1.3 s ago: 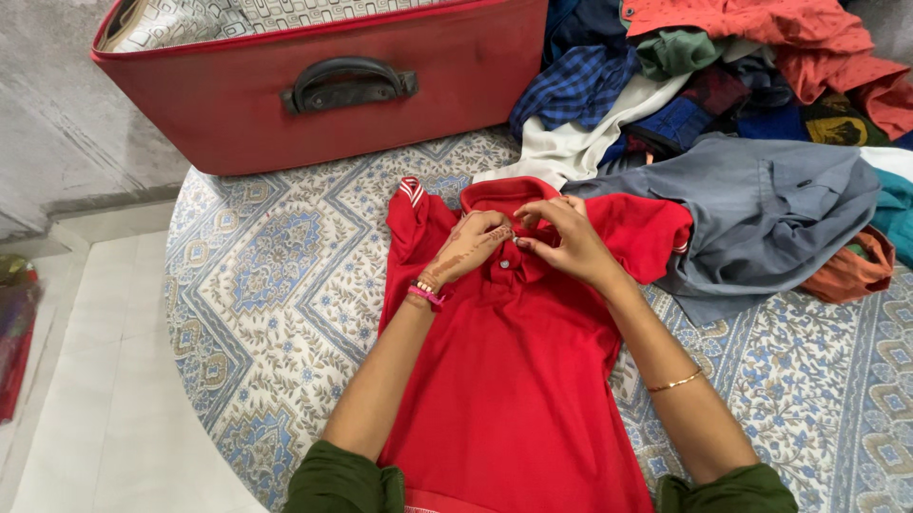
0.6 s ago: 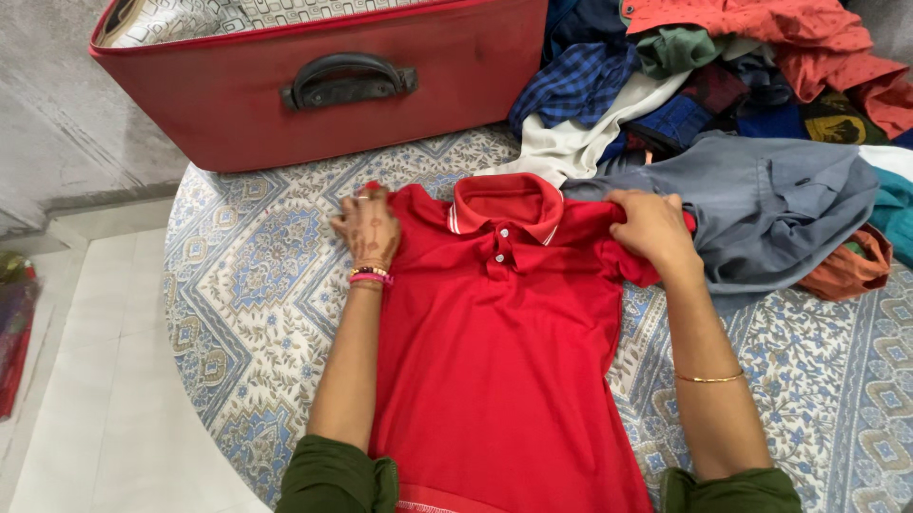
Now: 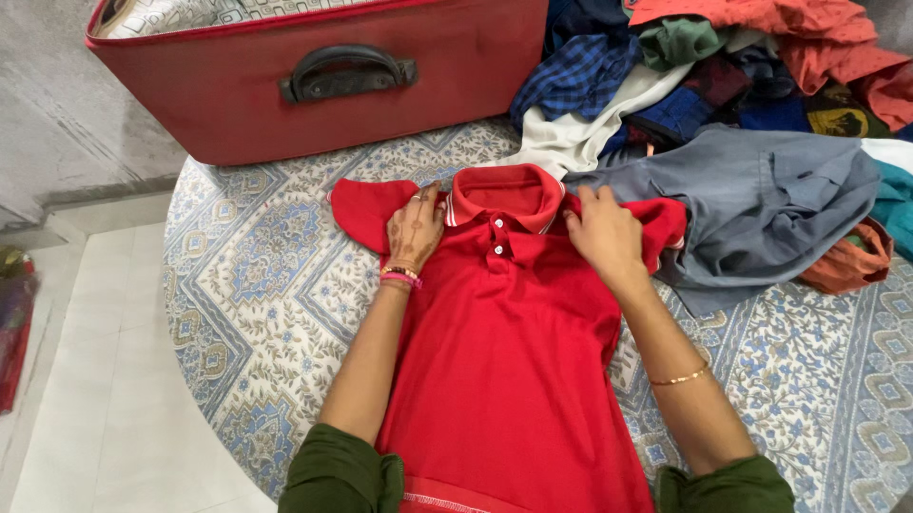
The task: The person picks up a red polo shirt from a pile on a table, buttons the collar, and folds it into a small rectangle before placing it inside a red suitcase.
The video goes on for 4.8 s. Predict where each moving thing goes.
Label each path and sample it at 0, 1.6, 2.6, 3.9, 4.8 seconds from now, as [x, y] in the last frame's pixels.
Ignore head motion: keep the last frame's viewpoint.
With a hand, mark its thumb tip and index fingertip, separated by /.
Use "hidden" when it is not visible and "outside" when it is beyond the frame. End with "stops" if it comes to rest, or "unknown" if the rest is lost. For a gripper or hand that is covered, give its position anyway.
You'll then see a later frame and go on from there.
red polo shirt: [506, 342] [607, 102] [404, 322] [433, 341] [421, 327]
left hand: [442, 203]/[438, 183] outside [186, 307]/[193, 286] [410, 294]/[402, 266] [364, 249]/[337, 216]
right hand: [569, 215]/[584, 198] outside [442, 452]/[398, 433] [584, 239]/[550, 218] [484, 204]/[478, 167]

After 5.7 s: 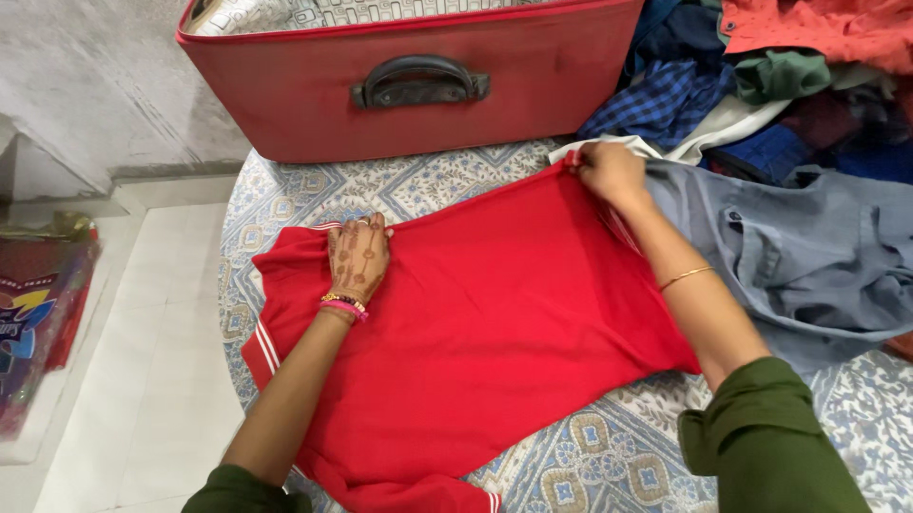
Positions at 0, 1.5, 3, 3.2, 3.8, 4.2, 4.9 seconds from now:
left hand: [388, 230]/[378, 216] [483, 285]/[479, 242] [493, 312]/[494, 278] [528, 450]/[517, 395] [488, 457]/[502, 422] [481, 488]/[493, 443] [463, 470]/[477, 437]
right hand: [577, 167]/[583, 161] [576, 171]/[583, 164] [649, 333]/[632, 290] [714, 366]/[690, 306] [765, 328]/[757, 296] [750, 349]/[742, 342] [737, 357]/[704, 333]

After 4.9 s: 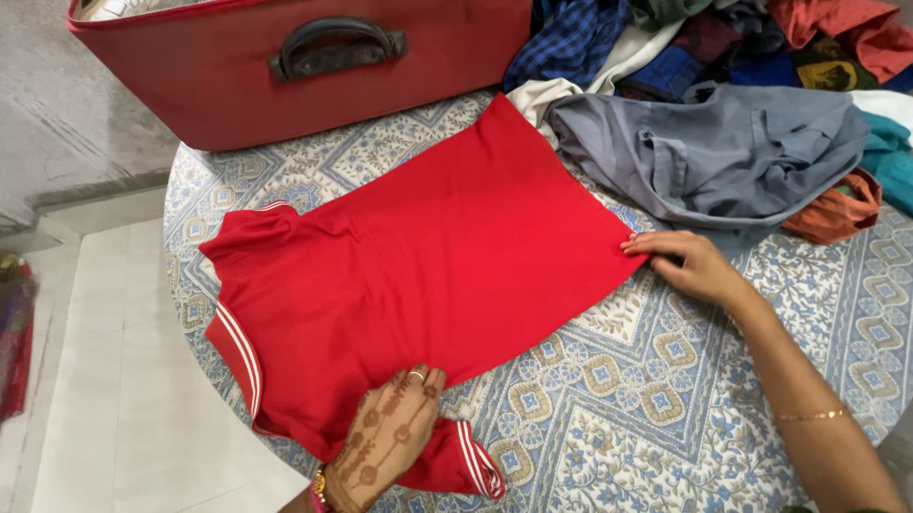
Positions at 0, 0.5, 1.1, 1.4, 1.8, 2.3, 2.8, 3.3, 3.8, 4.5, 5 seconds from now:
red polo shirt: [421, 285] [398, 272] [386, 267] [385, 273] [383, 267] [389, 261] [395, 253] [392, 251] [413, 249] [412, 250] [396, 250]
left hand: [430, 405]/[438, 374] [378, 367]/[384, 318] [362, 357]/[361, 326] [343, 384]/[338, 365] [380, 462]/[313, 359] [295, 396]/[264, 372] [272, 400]/[251, 369] [272, 390]/[227, 366] [277, 347]/[254, 331] [286, 364]/[276, 320] [263, 380]/[258, 365]
right hand: [658, 264]/[628, 248] [592, 182]/[584, 172] [524, 244]/[515, 227] [451, 412]/[418, 339] [445, 356]/[391, 325] [281, 262]/[259, 211] [391, 331]/[391, 312] [385, 317]/[365, 297] [310, 269]/[311, 263] [294, 273]/[288, 262] [328, 365]/[305, 355]

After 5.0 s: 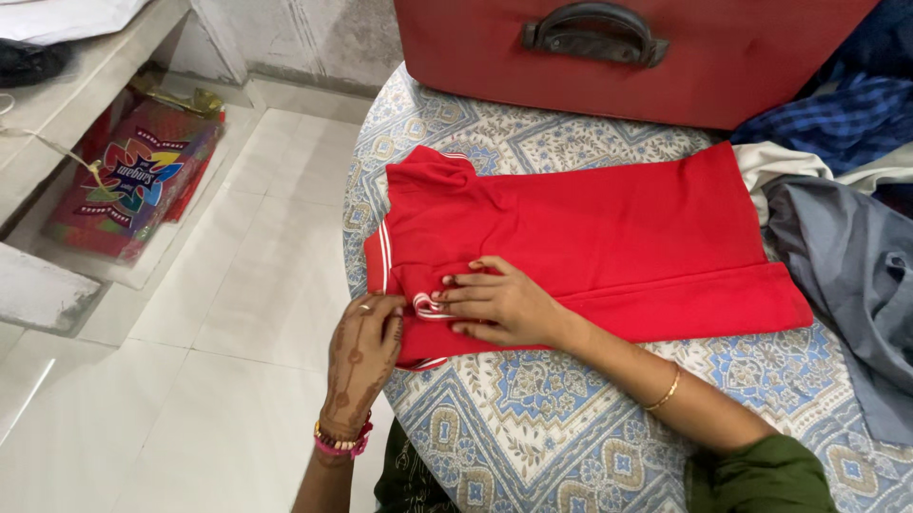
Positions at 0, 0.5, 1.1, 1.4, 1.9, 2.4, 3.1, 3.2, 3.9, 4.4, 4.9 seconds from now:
red polo shirt: [571, 256] [569, 257] [579, 256] [573, 257] [576, 262] [583, 264] [573, 275] [569, 271] [558, 270] [552, 269] [560, 288]
left hand: [399, 313]/[399, 298] [388, 225]/[370, 207] [395, 227]/[373, 195] [380, 231]/[377, 183] [380, 206]/[385, 206] [398, 229]/[370, 187] [474, 258]/[461, 216] [492, 289]/[482, 235] [532, 234]/[514, 208] [509, 227]/[517, 198] [499, 259]/[512, 248]
right hand: [457, 330]/[443, 310] [473, 171]/[467, 165] [439, 175]/[443, 163] [441, 115]/[441, 99] [466, 269]/[446, 245] [468, 313]/[453, 281] [570, 264]/[572, 213] [583, 266]/[591, 215] [662, 207]/[662, 190] [705, 178]/[691, 153] [764, 219]/[754, 211]

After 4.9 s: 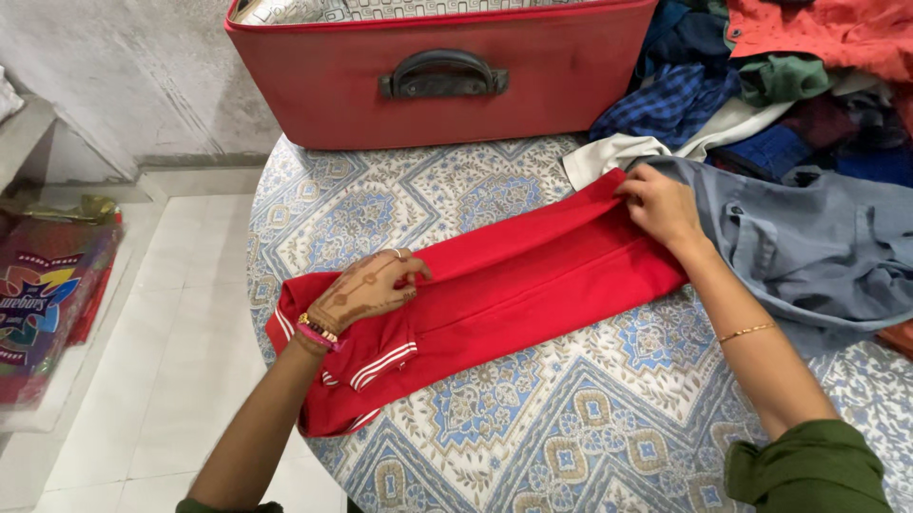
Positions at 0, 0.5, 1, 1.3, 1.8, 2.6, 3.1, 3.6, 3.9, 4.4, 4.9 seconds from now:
left hand: [413, 288]/[423, 274] [394, 364]/[389, 329] [368, 345]/[372, 333] [381, 359]/[383, 336] [400, 385]/[387, 295] [483, 331]/[472, 271] [594, 255]/[554, 216] [592, 257]/[553, 218] stops
right hand: [629, 196]/[619, 191] [572, 218]/[561, 207] [493, 280]/[476, 270] [488, 279]/[472, 271] [442, 351]/[422, 288] [648, 231]/[654, 216] [655, 256]/[668, 244] [636, 242]/[640, 244] [637, 223]/[635, 219] [615, 207]/[634, 215] [613, 203]/[632, 214]

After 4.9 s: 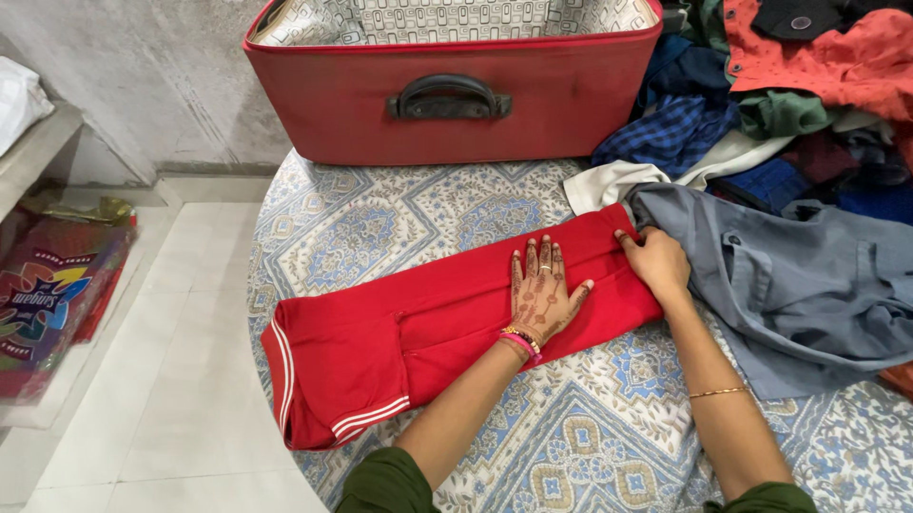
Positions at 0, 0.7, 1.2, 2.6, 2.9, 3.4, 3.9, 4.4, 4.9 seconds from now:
left hand: [590, 283]/[553, 243] [590, 283]/[554, 243] [590, 284]/[554, 245] [574, 279]/[556, 240] [578, 296]/[554, 252] [498, 292]/[496, 267] [483, 330]/[479, 304] [359, 329]/[361, 311] [296, 327]/[294, 306]
right hand: [618, 233]/[637, 245] [621, 235]/[639, 244] [621, 247]/[638, 236] [571, 261]/[571, 231] [571, 258]/[581, 224] [571, 257]/[580, 224] [568, 259]/[573, 231] [427, 414]/[386, 382] [390, 272]/[386, 282]

